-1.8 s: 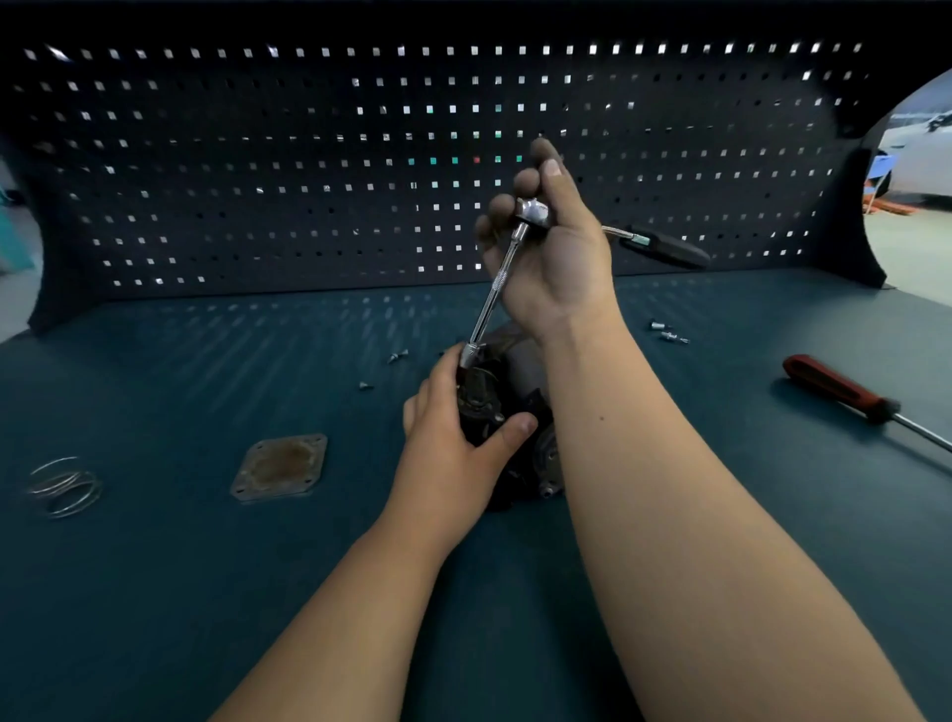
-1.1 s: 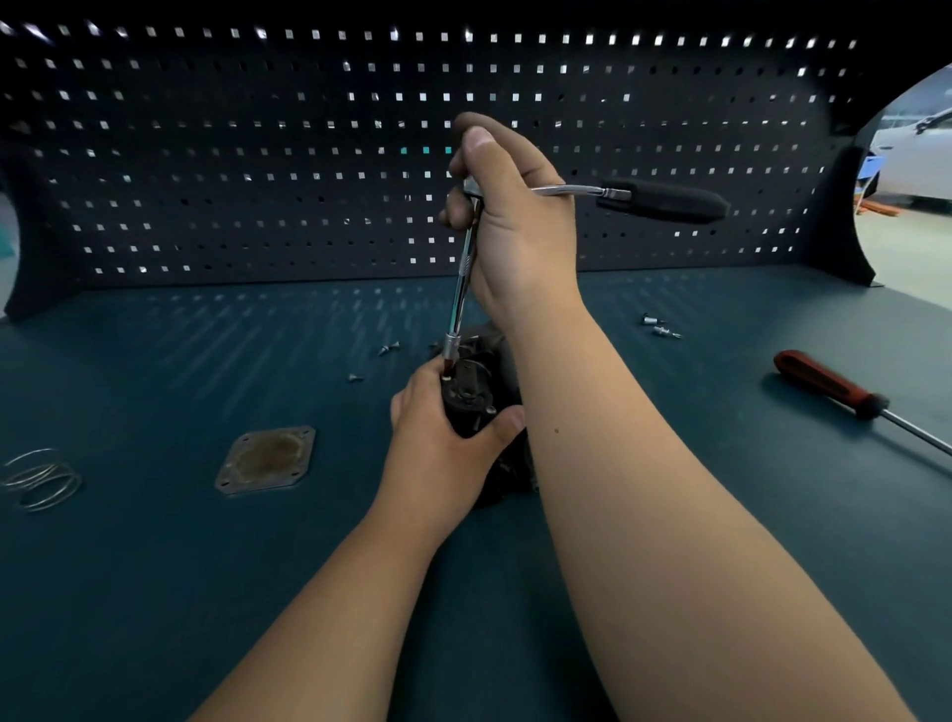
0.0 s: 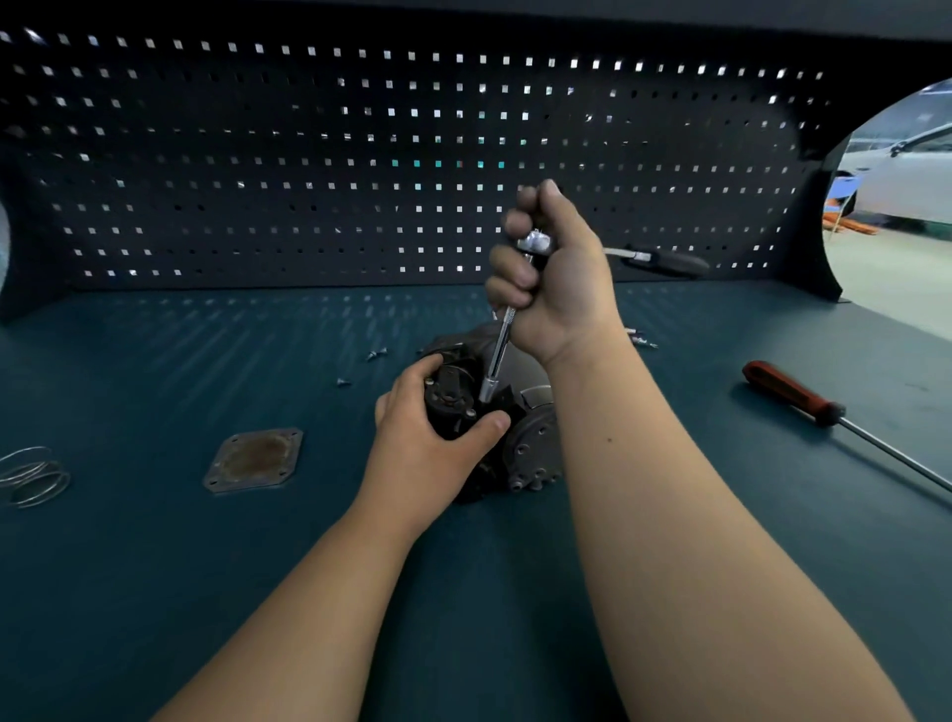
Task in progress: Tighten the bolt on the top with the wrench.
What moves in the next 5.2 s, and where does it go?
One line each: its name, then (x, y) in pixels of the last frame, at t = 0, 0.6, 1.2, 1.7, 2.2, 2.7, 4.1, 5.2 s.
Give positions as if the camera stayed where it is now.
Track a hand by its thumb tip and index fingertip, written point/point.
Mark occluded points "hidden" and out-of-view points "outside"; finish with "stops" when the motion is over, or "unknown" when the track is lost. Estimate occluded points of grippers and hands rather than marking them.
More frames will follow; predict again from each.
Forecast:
ratchet wrench with extension and black grip: (538, 243) (558, 232) (514, 222) (510, 224) (551, 230) (505, 226) (538, 231) (516, 223)
right hand: (537, 191)/(520, 205) (559, 170)/(545, 185) (502, 159)/(486, 181) (484, 172)/(475, 179) (485, 167)/(478, 183) (504, 160)/(458, 191) (469, 195)/(467, 226) (455, 184)/(460, 221)

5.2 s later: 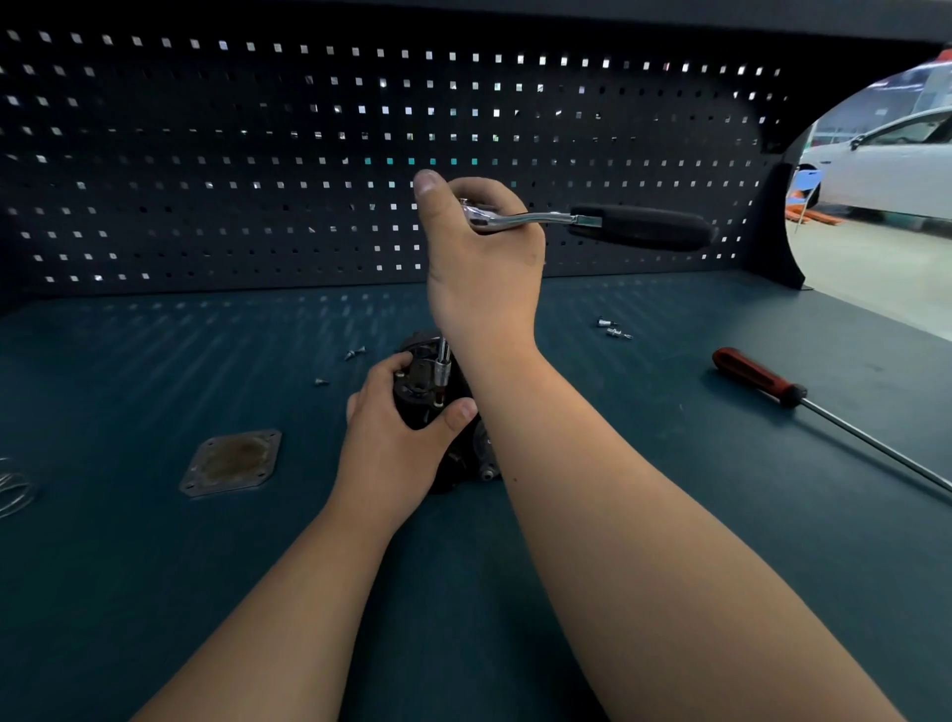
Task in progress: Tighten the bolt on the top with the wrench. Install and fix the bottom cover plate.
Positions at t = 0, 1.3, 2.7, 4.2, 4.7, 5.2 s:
ratchet wrench with extension and black grip: (483, 217) (595, 336) (614, 375) stops
black and silver air compressor: (451, 399) (474, 396) (479, 420) (511, 408) stops
left hand: (467, 402)/(413, 349) (458, 402)/(424, 362) (410, 370)/(435, 388) (391, 386)/(367, 372) (422, 392)/(413, 382) (385, 337)/(384, 343)
right hand: (423, 180)/(429, 216) (582, 349)/(584, 356) (472, 355)/(479, 377) (418, 420)/(446, 404) (423, 423)/(424, 390) (501, 352)/(510, 320)

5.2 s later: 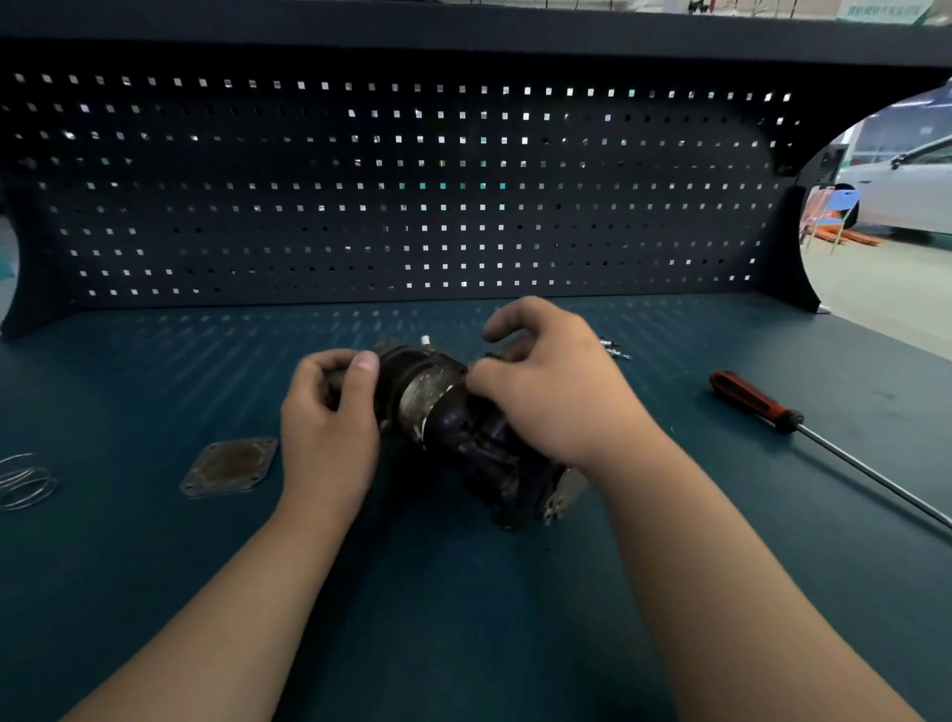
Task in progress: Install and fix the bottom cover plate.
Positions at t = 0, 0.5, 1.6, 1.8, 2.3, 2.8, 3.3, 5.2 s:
black and silver air compressor: (461, 424) (472, 428) (466, 431) (466, 433) (472, 411) (478, 440) (475, 451) (439, 391)
left hand: (365, 353)/(367, 358) (428, 390)/(376, 317) (394, 373)/(374, 344) (405, 380)/(372, 343) (312, 369)/(351, 407) (319, 353)/(379, 384) (485, 445)/(456, 379) (339, 392)/(354, 399)
right hand: (470, 369)/(480, 339) (520, 353)/(533, 364) (520, 334)/(502, 363) (519, 330)/(512, 370) (587, 310)/(569, 342) (593, 336)/(576, 401) (479, 371)/(470, 367) (536, 365)/(541, 353)

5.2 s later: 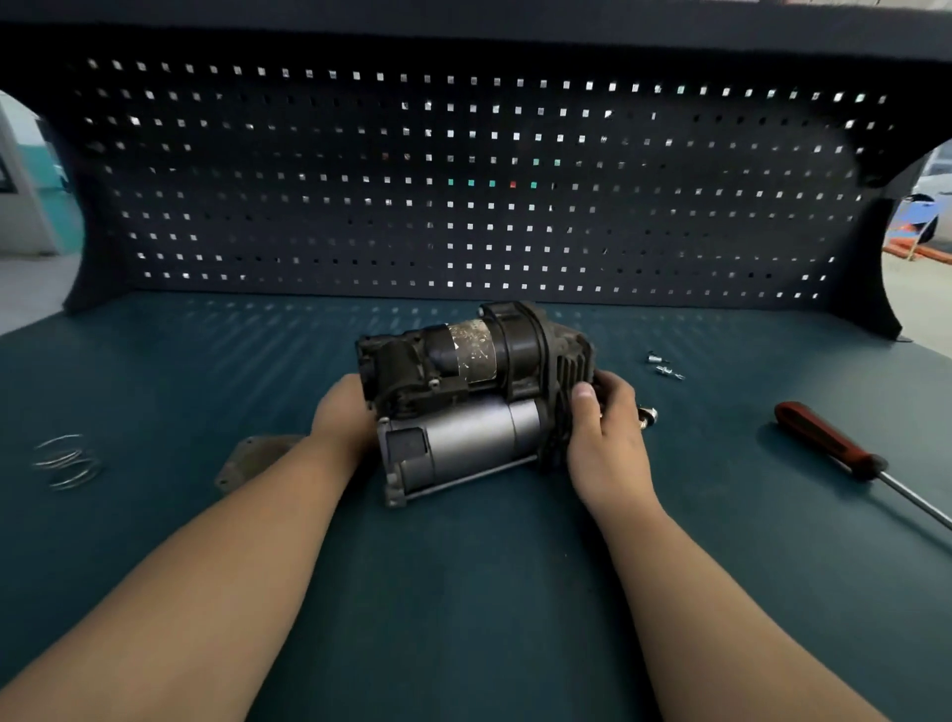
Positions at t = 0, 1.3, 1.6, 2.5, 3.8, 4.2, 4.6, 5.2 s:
black and silver air compressor: (476, 402) (472, 412) (480, 405) (472, 420) (453, 422) (462, 426) (468, 431) (464, 441)
left hand: (373, 395)/(388, 403) (297, 382)/(271, 395) (333, 377)/(306, 387) (411, 436)/(356, 452) (381, 409)/(342, 448) (378, 412)/(329, 435) (377, 407)/(334, 442) (302, 390)/(274, 440)
right hand: (584, 385)/(588, 370) (637, 409)/(613, 432) (623, 401)/(605, 428) (576, 396)/(590, 399) (553, 363)/(576, 392) (559, 368)/(573, 393) (568, 374)/(576, 402) (582, 376)/(566, 426)

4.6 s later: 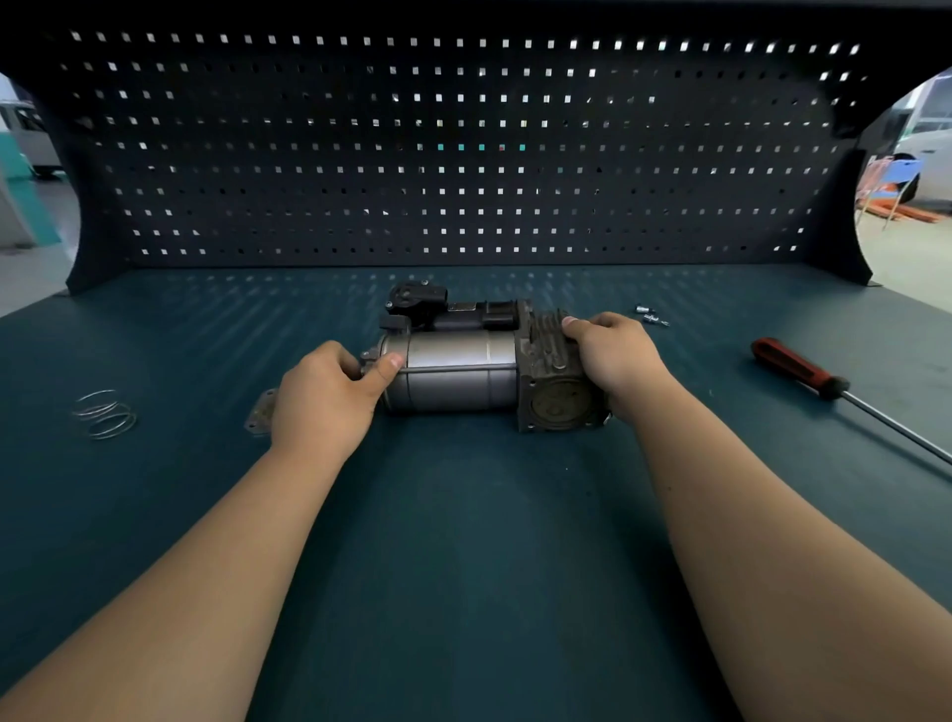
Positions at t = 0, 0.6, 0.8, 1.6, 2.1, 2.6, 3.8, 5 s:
square metal cover plate: (263, 412) (263, 412) (263, 412) (308, 412) (429, 368) (574, 413) (546, 411) (550, 407)
left hand: (391, 349)/(354, 382) (322, 335)/(299, 383) (292, 403)/(223, 433) (332, 426)/(272, 424) (344, 328)/(411, 407) (509, 395)/(508, 446) (510, 370)/(496, 420) (509, 423)/(534, 452)
right hand: (563, 314)/(571, 339) (576, 313)/(563, 362) (601, 325)/(583, 373) (631, 367)/(619, 372) (520, 343)/(520, 298) (573, 401)/(583, 418) (558, 382)/(598, 408) (519, 463)/(517, 467)

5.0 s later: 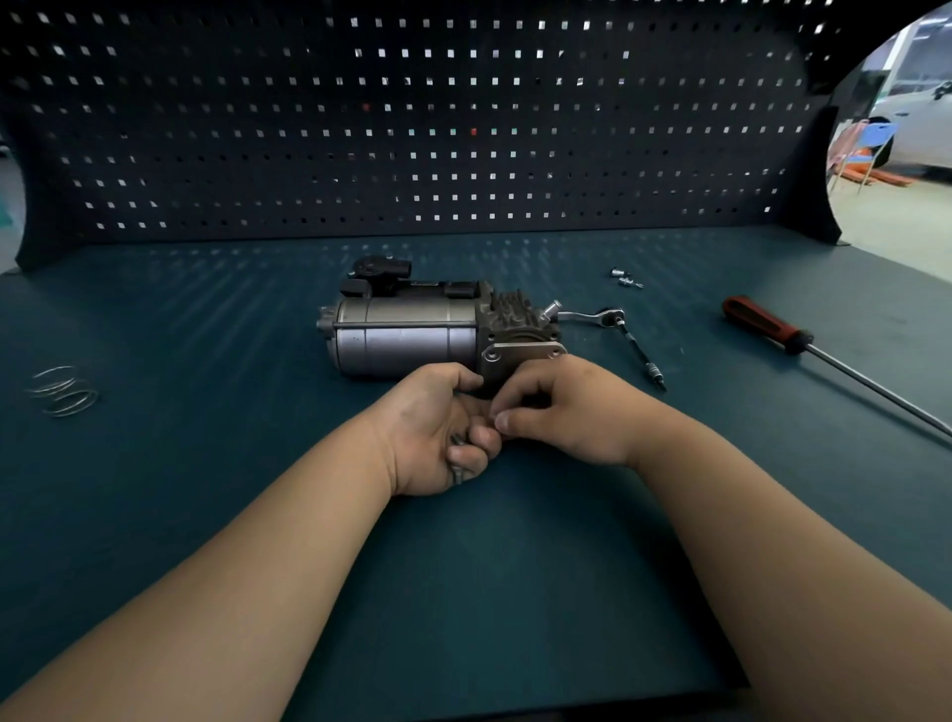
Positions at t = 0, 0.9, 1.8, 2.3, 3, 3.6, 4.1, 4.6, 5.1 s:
left hand: (482, 384)/(507, 411) (504, 359)/(494, 329) (514, 367)/(516, 359) (509, 359)/(511, 348) (498, 338)/(488, 314) (493, 326)/(477, 332) (492, 326)/(477, 332) (436, 305)/(455, 336) (468, 325)/(510, 397)
right hand: (492, 422)/(489, 424) (552, 349)/(570, 357) (554, 360)/(576, 361) (555, 355)/(567, 350) (549, 342)/(561, 350) (557, 328)/(564, 365) (550, 332)/(579, 381) (522, 349)/(547, 376) (455, 428)/(458, 429)

